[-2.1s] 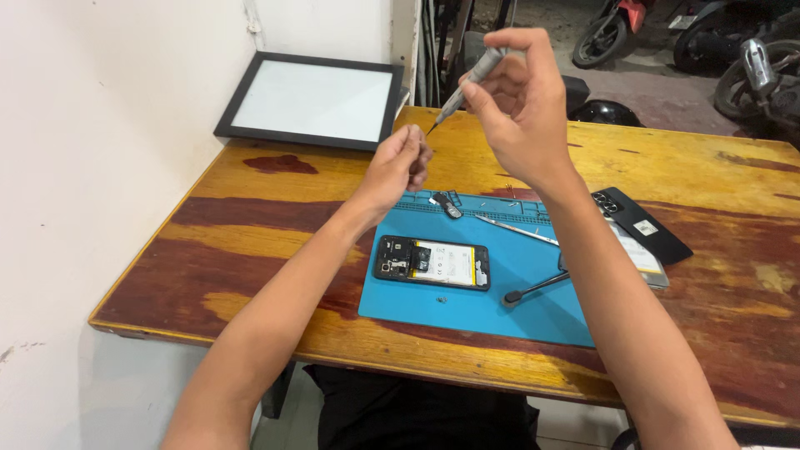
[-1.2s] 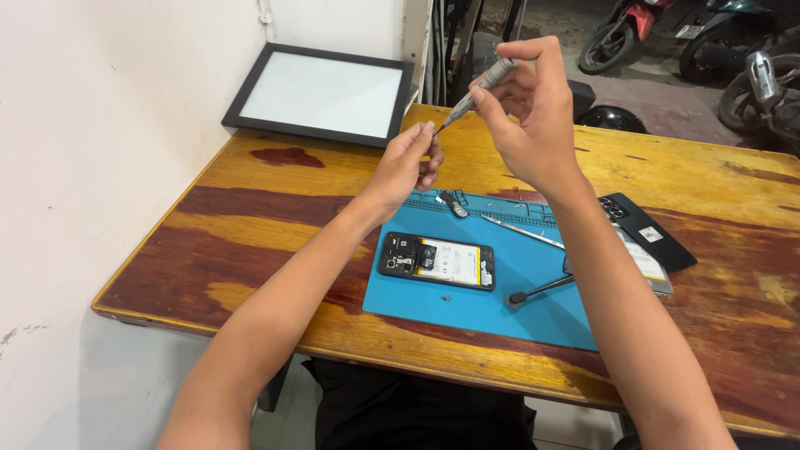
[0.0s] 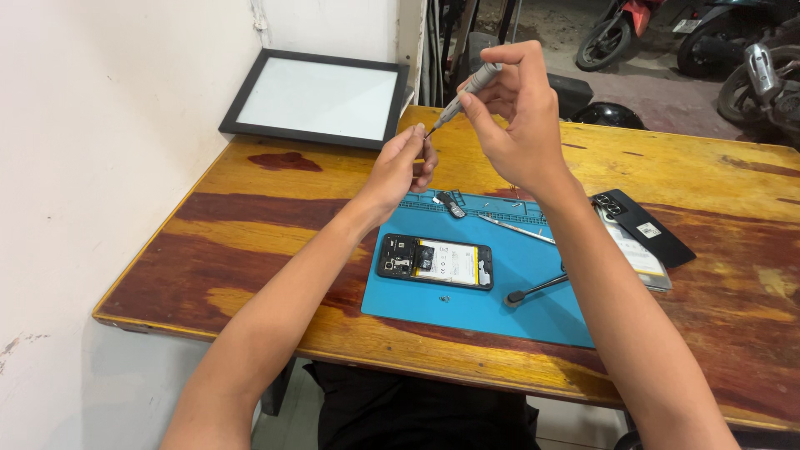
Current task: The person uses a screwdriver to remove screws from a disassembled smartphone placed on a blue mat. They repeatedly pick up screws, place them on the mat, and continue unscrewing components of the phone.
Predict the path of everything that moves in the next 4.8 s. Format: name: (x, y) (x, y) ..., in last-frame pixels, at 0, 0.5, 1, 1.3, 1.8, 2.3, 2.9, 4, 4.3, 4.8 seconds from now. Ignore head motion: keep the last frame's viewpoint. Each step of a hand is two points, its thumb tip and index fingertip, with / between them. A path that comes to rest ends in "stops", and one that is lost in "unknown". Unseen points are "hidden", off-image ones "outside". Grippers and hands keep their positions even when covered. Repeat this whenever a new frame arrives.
gray precision screwdriver: (460, 103) (449, 113) (383, 219) (384, 220) (381, 224) (380, 230) (382, 231) (360, 238) stops
left hand: (420, 126)/(426, 151) (388, 110)/(425, 154) (382, 118)/(407, 148) (385, 118)/(408, 149) (386, 121)/(405, 150) (387, 122)/(405, 151) (362, 114)/(385, 132) (379, 117)/(395, 136) (379, 116)/(395, 134) (372, 112)/(389, 133)
right hand: (464, 94)/(488, 58) (449, 108)/(469, 67) (380, 216)/(380, 184) (381, 217)/(376, 188) (376, 223)/(374, 195) (370, 216)/(371, 205) (372, 221)/(377, 212) (351, 249)/(338, 230) (353, 253)/(349, 240) (351, 256)/(353, 240)

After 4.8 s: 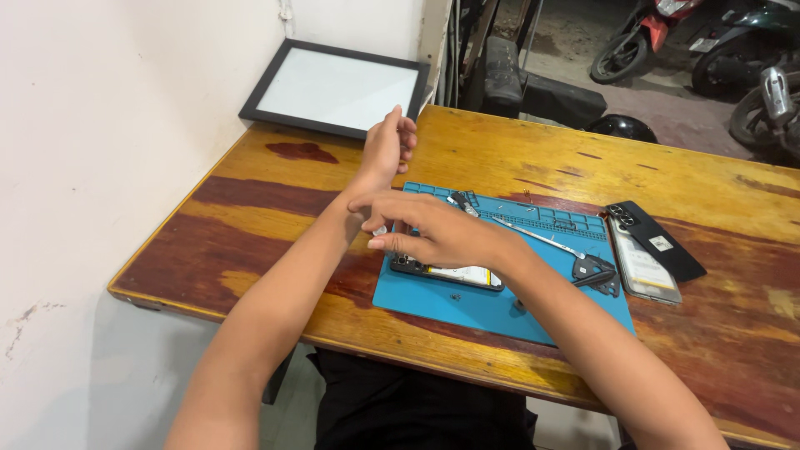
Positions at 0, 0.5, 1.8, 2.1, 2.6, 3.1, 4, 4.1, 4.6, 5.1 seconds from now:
gray precision screwdriver: (382, 235) (381, 233) (393, 229) (383, 232) (380, 240) (393, 249) hidden hidden hidden hidden
left hand: (397, 110)/(412, 132) (408, 110)/(420, 137) (398, 102)/(413, 130) (402, 102)/(416, 131) (407, 100)/(423, 131) (410, 95)/(425, 128) (424, 91)/(436, 127) stops
right hand: (372, 247)/(374, 232) (372, 240)/(378, 235) (384, 237)/(393, 233) (377, 241)/(382, 235) (376, 249)/(379, 244) (387, 266)/(381, 258) (365, 235)/(381, 234) (363, 234)/(383, 232) (371, 217)/(390, 223) (377, 217)/(393, 223)

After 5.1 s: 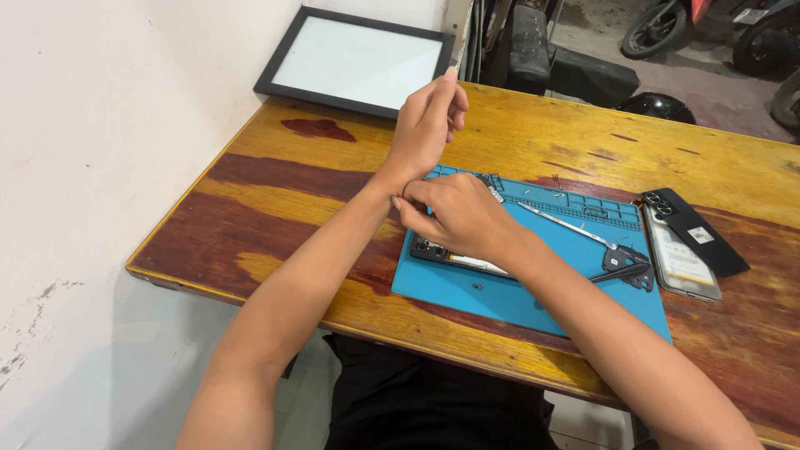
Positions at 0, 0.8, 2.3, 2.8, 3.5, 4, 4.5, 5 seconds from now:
gray precision screwdriver: hidden hidden hidden hidden (426, 230) (435, 231) (442, 232) (506, 269)
left hand: (451, 74)/(463, 114) (450, 76)/(463, 114) (453, 80)/(464, 117) (452, 79)/(464, 117) (400, 87)/(414, 119) (403, 97)/(410, 130) (437, 137)/(424, 151) (429, 156)/(416, 163)
right hand: (399, 207)/(416, 214) (395, 209)/(410, 215) (392, 218)/(416, 218) (402, 207)/(416, 211) (402, 197)/(408, 215) (388, 209)/(419, 231) (432, 238)/(441, 226) (491, 281)/(500, 279)

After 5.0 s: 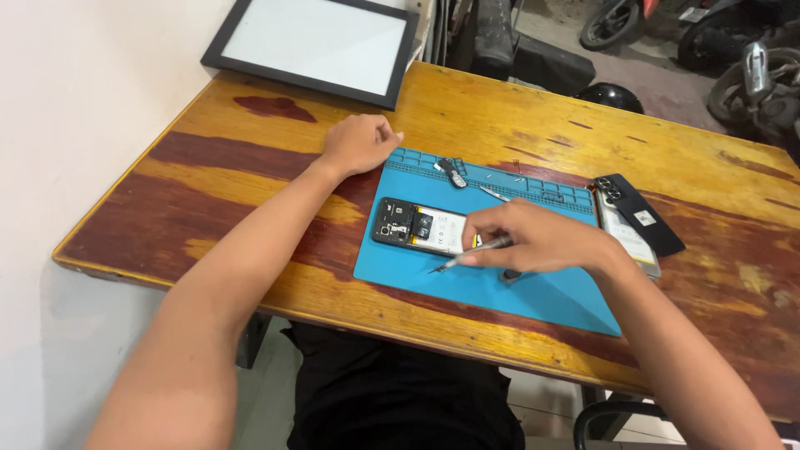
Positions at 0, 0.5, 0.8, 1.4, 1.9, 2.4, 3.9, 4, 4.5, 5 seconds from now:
gray precision screwdriver: (476, 251) (506, 239) (520, 222) (528, 223) (526, 246) (530, 218) (521, 207) stops
left hand: (399, 137)/(386, 145) (428, 146)/(417, 154) (462, 216)/(467, 211) (475, 236)/(479, 226) (464, 278)/(463, 270) (475, 207)/(468, 222) (475, 193)/(461, 218) stops
right hand: (461, 264)/(470, 261) (492, 249)/(490, 248) (513, 225)/(509, 226) (517, 225)/(514, 229) (513, 254)/(515, 257) (520, 228)/(521, 225) (513, 212)/(515, 207) stops

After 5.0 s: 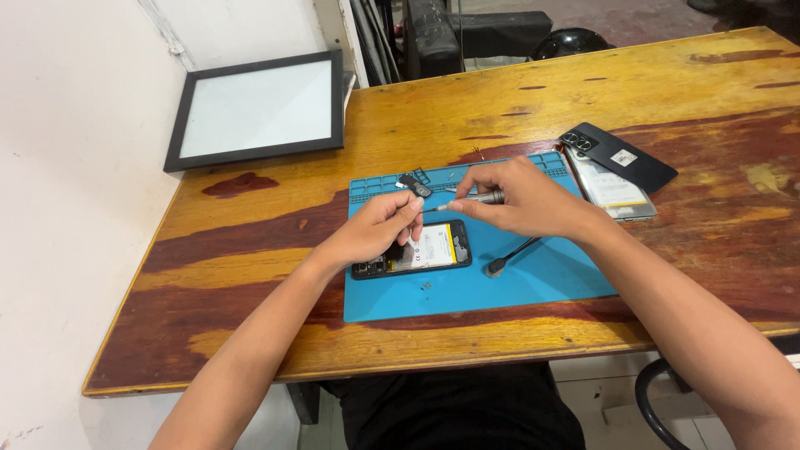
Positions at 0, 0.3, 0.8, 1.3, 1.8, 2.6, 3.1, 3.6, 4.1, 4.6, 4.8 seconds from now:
gray precision screwdriver: (464, 202) (462, 205) (487, 169) (476, 188) (474, 188) (466, 187) stops
left hand: (421, 203)/(417, 229) (422, 205)/(422, 228) (433, 237)/(423, 220) (453, 267)/(458, 221) (451, 266)/(458, 220) (449, 267)/(455, 220) (446, 266)/(455, 221) (428, 271)/(412, 261) (423, 306)/(429, 298) (441, 249)/(432, 252) (425, 211)/(419, 228)
right hand: (457, 211)/(461, 203) (455, 214)/(459, 205) (476, 165)/(483, 172) (463, 184)/(477, 194) (459, 186)/(471, 190) (458, 189)/(452, 148) (461, 169)/(441, 150) (465, 167)/(458, 156) (461, 171)/(458, 164) (461, 170)/(457, 156) (467, 166)/(459, 153)

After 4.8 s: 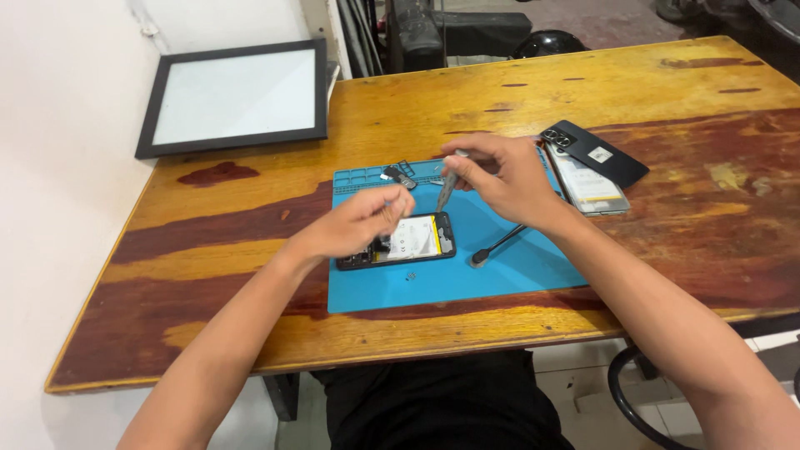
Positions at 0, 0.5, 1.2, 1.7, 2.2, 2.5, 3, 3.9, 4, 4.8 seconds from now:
gray precision screwdriver: (450, 183) (436, 165) (441, 163) (440, 164) (440, 162) (439, 164) (439, 166) (447, 210) stops
left hand: (410, 204)/(403, 221) (389, 175)/(397, 195) (390, 173)/(392, 196) (389, 173)/(392, 195) (390, 172)/(395, 197) (389, 172)/(393, 195) (392, 176)/(394, 198) (423, 233)/(419, 227) stops
right hand: (452, 160)/(444, 148) (460, 153)/(458, 141) (463, 155)/(461, 143) (462, 154)/(462, 143) (464, 153)/(463, 142) (461, 156)/(461, 144) (460, 156)/(458, 144) (435, 186)/(441, 170) (435, 186)/(439, 171) (434, 200)/(447, 191)

